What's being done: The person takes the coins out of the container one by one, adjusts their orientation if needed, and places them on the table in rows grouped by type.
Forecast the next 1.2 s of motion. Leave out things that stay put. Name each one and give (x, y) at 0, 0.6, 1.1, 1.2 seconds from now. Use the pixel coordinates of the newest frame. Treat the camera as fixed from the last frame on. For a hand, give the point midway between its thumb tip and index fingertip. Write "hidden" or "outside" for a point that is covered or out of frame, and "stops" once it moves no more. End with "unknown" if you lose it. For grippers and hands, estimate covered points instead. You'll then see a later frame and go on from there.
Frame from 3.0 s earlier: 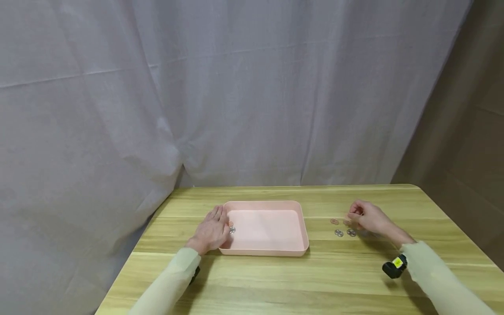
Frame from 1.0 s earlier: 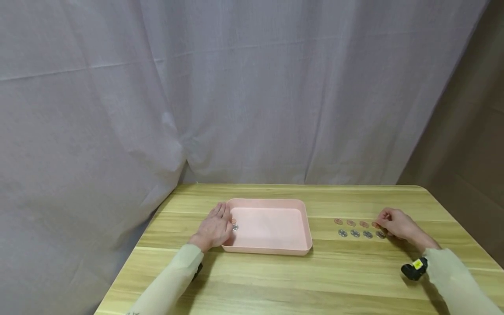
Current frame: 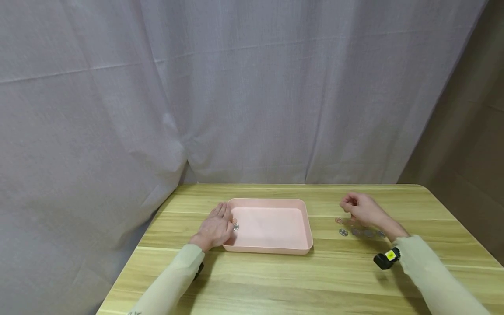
right hand: (348, 204) (316, 203) (297, 214) (291, 215)

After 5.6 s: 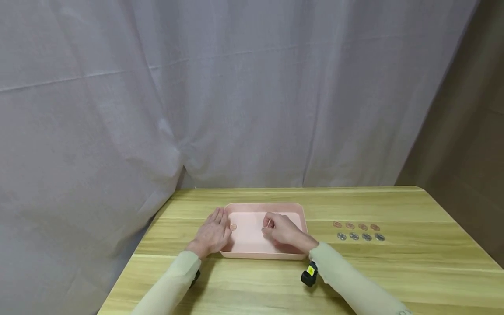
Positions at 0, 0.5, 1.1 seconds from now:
silver coin: (265, 229) (284, 228) (310, 225)
right hand: (273, 229) (293, 226) (319, 224)

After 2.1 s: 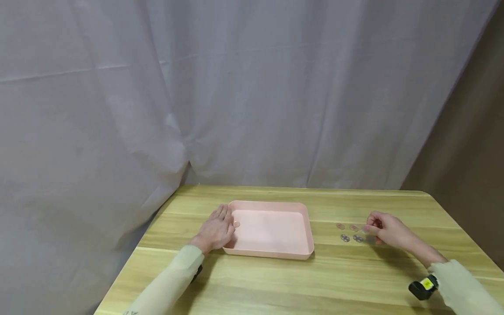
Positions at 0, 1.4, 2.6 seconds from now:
silver coin: (365, 227) (396, 242) (397, 241)
right hand: (372, 227) (404, 239) (376, 216)

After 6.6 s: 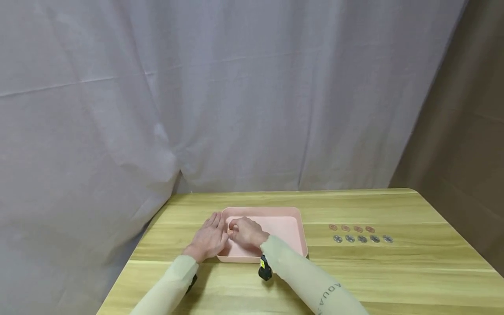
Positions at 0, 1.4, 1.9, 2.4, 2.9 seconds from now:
copper coin: (230, 231) (238, 231) (249, 227) (268, 223) (296, 218)
right hand: (238, 232) (246, 231) (257, 226) (277, 223) (305, 216)

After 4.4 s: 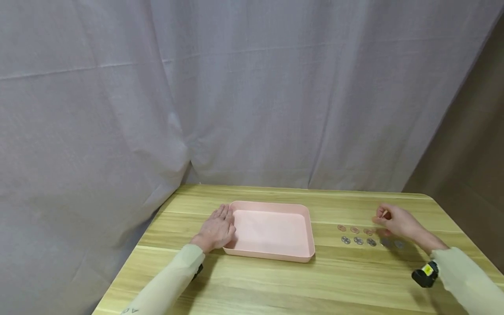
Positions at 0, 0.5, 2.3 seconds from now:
copper coin: (376, 220) (385, 229) hidden
right hand: (382, 220) (395, 228) unknown

